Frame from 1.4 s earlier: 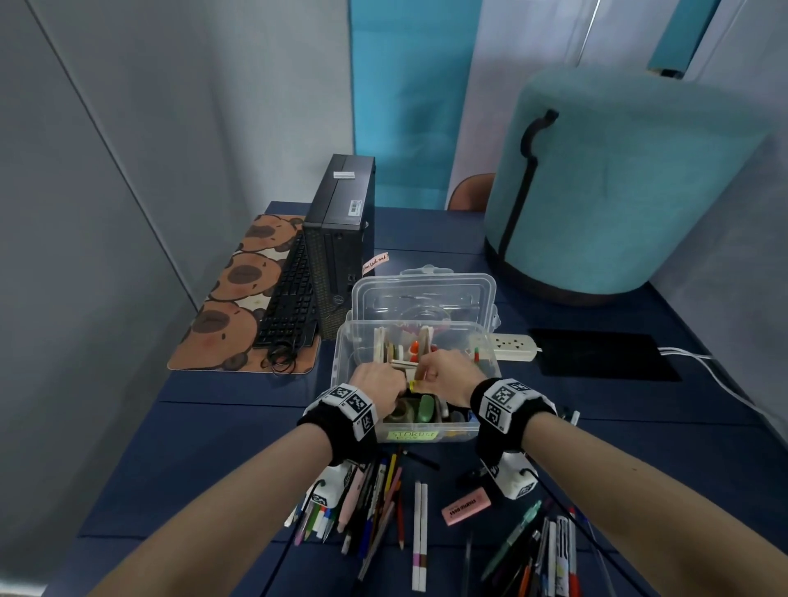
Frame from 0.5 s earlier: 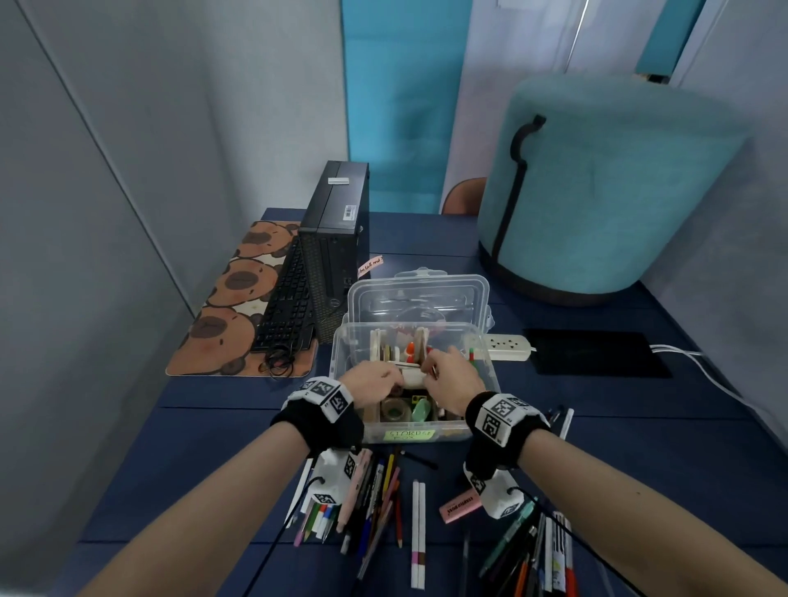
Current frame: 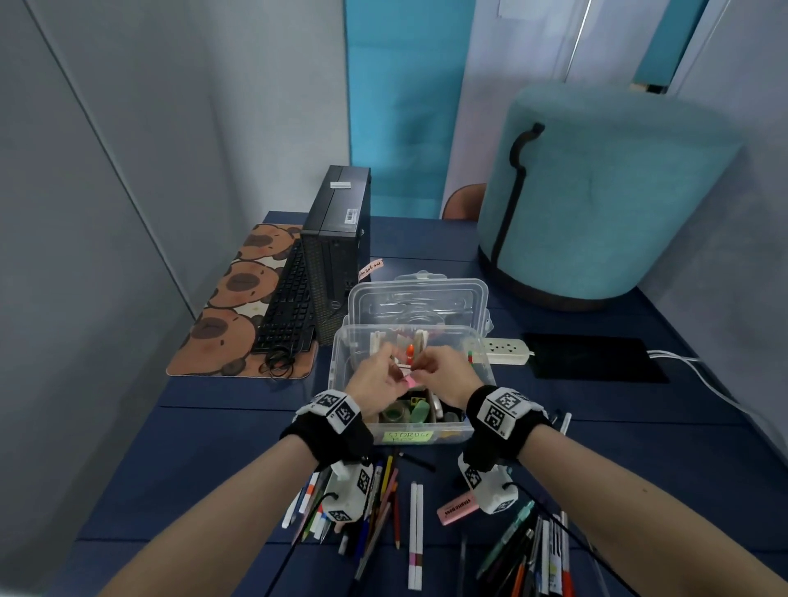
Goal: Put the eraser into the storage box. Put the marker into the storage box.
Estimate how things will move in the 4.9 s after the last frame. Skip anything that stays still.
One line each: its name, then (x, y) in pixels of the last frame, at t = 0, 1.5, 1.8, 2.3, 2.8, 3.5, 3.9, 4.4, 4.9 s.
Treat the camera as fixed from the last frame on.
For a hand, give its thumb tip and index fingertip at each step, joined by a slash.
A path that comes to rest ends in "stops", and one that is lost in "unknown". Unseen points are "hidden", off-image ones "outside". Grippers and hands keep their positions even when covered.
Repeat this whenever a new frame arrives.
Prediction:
bunch of white markers: hidden hidden (311, 486) (322, 464) (335, 460) (280, 470) (280, 470) (216, 434) (240, 448)
thick pale pink pen: hidden hidden hidden (358, 469) (365, 477) (362, 486) stops
pink highlighter: (458, 508) (458, 508) (458, 508) (458, 508) (458, 507) (443, 526) stops
left hand: (410, 383)/(407, 364) (416, 395)/(418, 386) (447, 471)/(449, 465) (356, 482)/(327, 447) (357, 508)/(336, 478) (465, 460)/(462, 459) (418, 416)/(420, 395) (220, 452)/(203, 437) (233, 463)/(216, 456)
right hand: (412, 373)/(411, 371) (448, 389)/(446, 389) (523, 453)/(522, 459) (509, 541)/(561, 523) (493, 489)/(497, 451) (486, 454)/(482, 441) (539, 387)/(544, 382) (473, 378)/(467, 364) (501, 394)/(502, 370)

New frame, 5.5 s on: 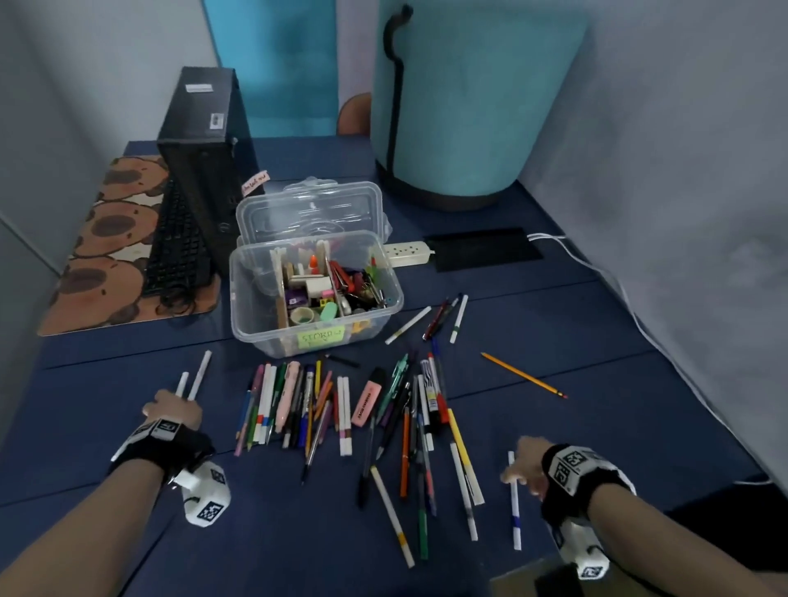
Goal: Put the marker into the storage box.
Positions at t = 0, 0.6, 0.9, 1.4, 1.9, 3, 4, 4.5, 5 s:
bunch of white markers: (187, 388) (191, 377) (202, 412) (193, 397) (205, 406) (207, 413) (342, 394) (359, 393) (355, 388)
bunch of white markers: (513, 499) (441, 374) (391, 403) (356, 382) (261, 387) (272, 395) (423, 409) (439, 413) (433, 390)
left hand: (184, 409)/(165, 411) (199, 385)/(203, 389) (214, 409)/(226, 403) (208, 414)/(213, 406) (232, 422)/(212, 424) (227, 419)/(220, 431) (352, 413)/(337, 407) (354, 423)/(344, 410) (357, 408)/(342, 401)
right hand: (507, 483)/(525, 482) (454, 354)/(456, 366) (384, 372)/(389, 380) (339, 382)/(344, 383) (257, 386)/(267, 393) (271, 376)/(279, 387) (401, 394)/(407, 401) (422, 400)/(424, 406) (431, 398)/(436, 407)

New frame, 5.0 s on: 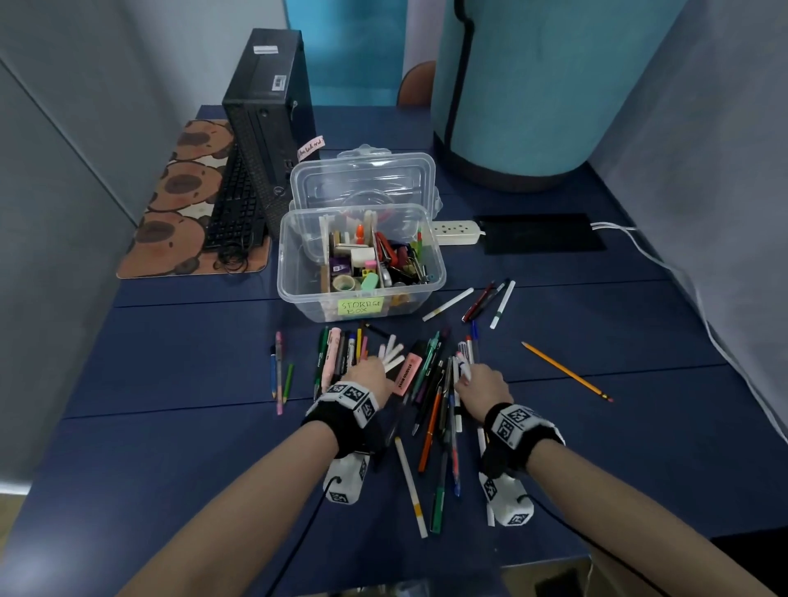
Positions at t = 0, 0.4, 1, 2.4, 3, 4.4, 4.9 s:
bunch of white markers: (388, 359) (362, 351) (400, 368) (415, 335) (469, 284) (425, 304) (373, 304)
bunch of white markers: (465, 372) (468, 356) (488, 417) (515, 344) (519, 296) (490, 299) (417, 288)
left hand: (388, 379)/(374, 370) (369, 360)/(363, 379) (403, 377)/(404, 390) (422, 339)/(423, 349) (456, 301)/(450, 288) (442, 290)/(450, 281) (373, 266)/(400, 287)
right hand: (463, 380)/(467, 389) (454, 362)/(467, 374) (477, 446)/(501, 436) (503, 330)/(502, 333) (497, 304)/(516, 308) (470, 284)/(467, 280) (386, 263)/(378, 270)

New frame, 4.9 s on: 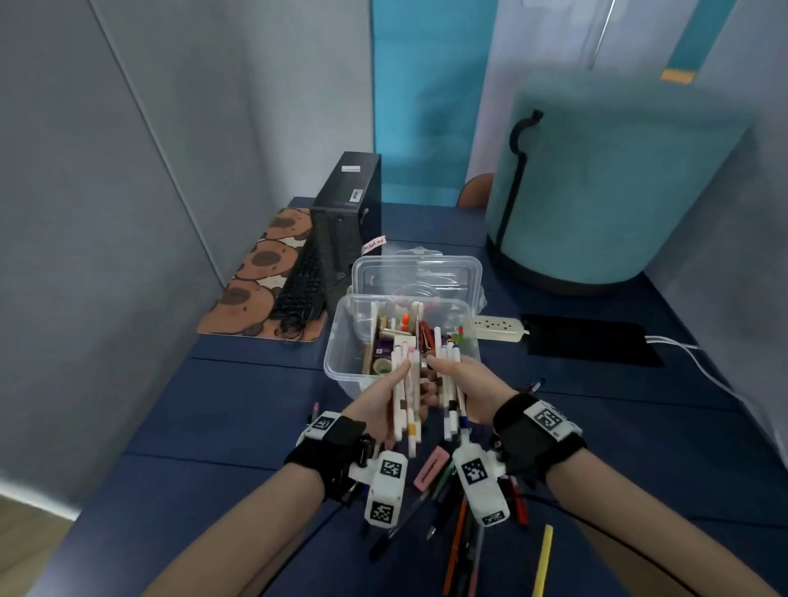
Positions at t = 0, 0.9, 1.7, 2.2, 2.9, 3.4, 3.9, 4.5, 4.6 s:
bunch of white markers: (406, 394) (361, 330) (362, 346) (359, 358) (361, 359) (357, 361) (360, 357) stops
bunch of white markers: (449, 385) (364, 326) (363, 339) (359, 351) (360, 351) (354, 350) hidden hidden hidden
left hand: (411, 358)/(434, 381) (360, 310)/(360, 300) (354, 314)/(362, 314) (365, 324)/(356, 331) (356, 342)/(366, 344) (348, 335)/(357, 332) (366, 338)/(364, 343) (379, 364)/(377, 363) (373, 381)/(374, 376)
right hand: (422, 357)/(415, 362) (353, 289)/(367, 295) (347, 299)/(357, 309) (339, 285)/(368, 306) (360, 293)/(355, 313) (372, 287)/(359, 322) (404, 285)/(386, 302) (433, 317)/(419, 342) (455, 336)/(440, 356)

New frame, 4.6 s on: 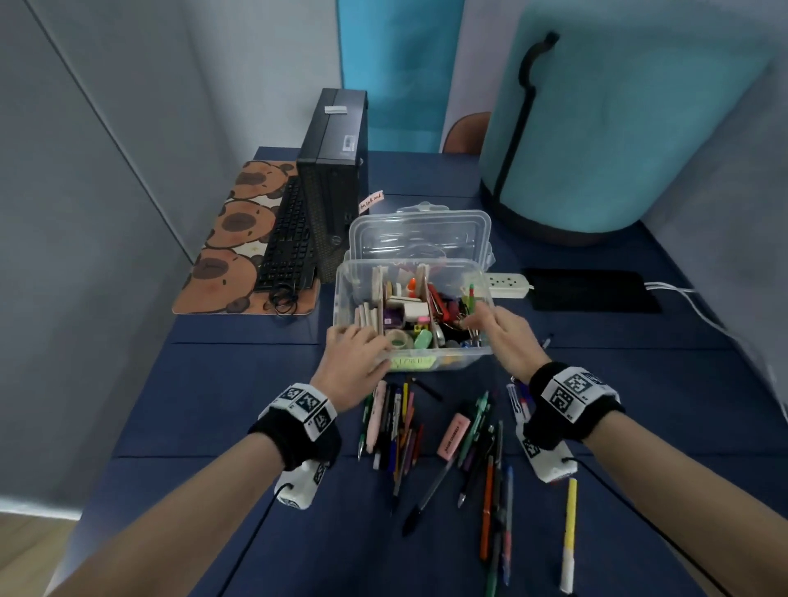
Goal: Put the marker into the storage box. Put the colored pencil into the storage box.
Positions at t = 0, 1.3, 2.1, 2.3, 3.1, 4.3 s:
yellow marker with white cap: (569, 535) (555, 465) (463, 438) (418, 415) (399, 409) (393, 400)
thick pale pink pen: (376, 415) (376, 415) (381, 401) (382, 397) (369, 395) (311, 412)
left hand: (390, 356)/(389, 350) (362, 441)/(346, 412) (388, 418)/(373, 407) (384, 418)/(366, 403) (372, 411)/(356, 409) (326, 421)/(322, 425)
right hand: (479, 302)/(461, 324) (546, 425)/(543, 429) (434, 436)/(444, 442) (400, 435)/(411, 436) (392, 426)/(408, 432) (383, 410)/(388, 414)

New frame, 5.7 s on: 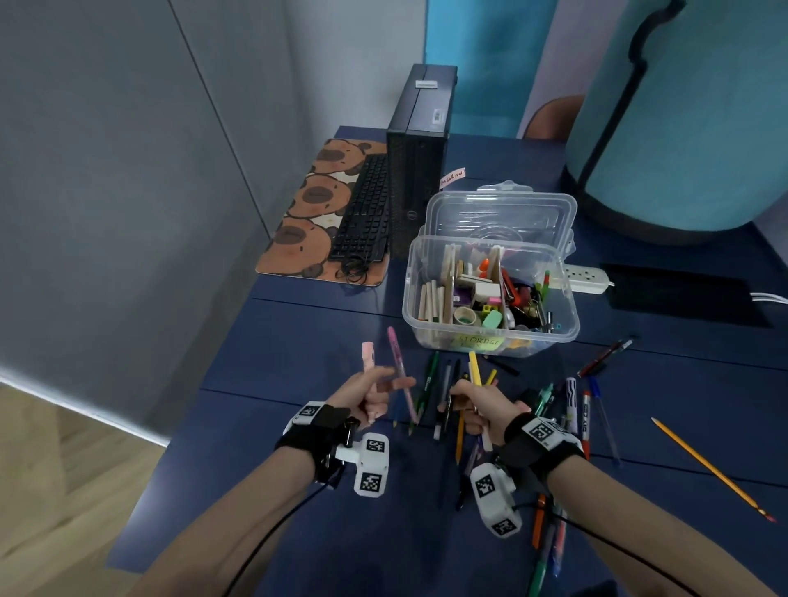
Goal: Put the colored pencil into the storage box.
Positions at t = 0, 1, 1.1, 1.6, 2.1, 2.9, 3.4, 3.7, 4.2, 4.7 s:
yellow marker with white cap: (479, 394) (484, 397) (483, 396) (487, 402) (468, 375) (452, 372) (456, 376) (482, 397) (556, 423) (617, 435)
thick pale pink pen: (369, 373) (402, 353) (401, 349) (363, 349) (365, 376) (331, 358) (385, 375) (378, 361) (435, 370) (445, 376)
thin pink pen: (401, 373) hidden hidden (385, 370) (384, 379) hidden hidden (385, 362) (409, 391) (438, 426)
short blue pencil: (344, 358) (344, 358) (344, 358) (344, 358) (344, 358) (339, 359) (404, 386) stops
left hand: (393, 372)/(389, 376) (402, 366)/(383, 354) (399, 362)/(385, 357) (382, 344)/(386, 356) (367, 341)/(386, 372) (333, 381)/(318, 353) (389, 389)/(373, 367) (387, 376)/(376, 367) (441, 394)/(422, 386) (462, 379)/(458, 399)
right hand: (454, 390)/(455, 400) (459, 377)/(448, 387) (458, 376)/(447, 385) (467, 385)/(455, 398) (446, 387)/(457, 402) (431, 389)/(450, 397) (440, 395)/(452, 405) (453, 386)/(452, 398) (525, 399)/(511, 409) (594, 405)/(597, 418)

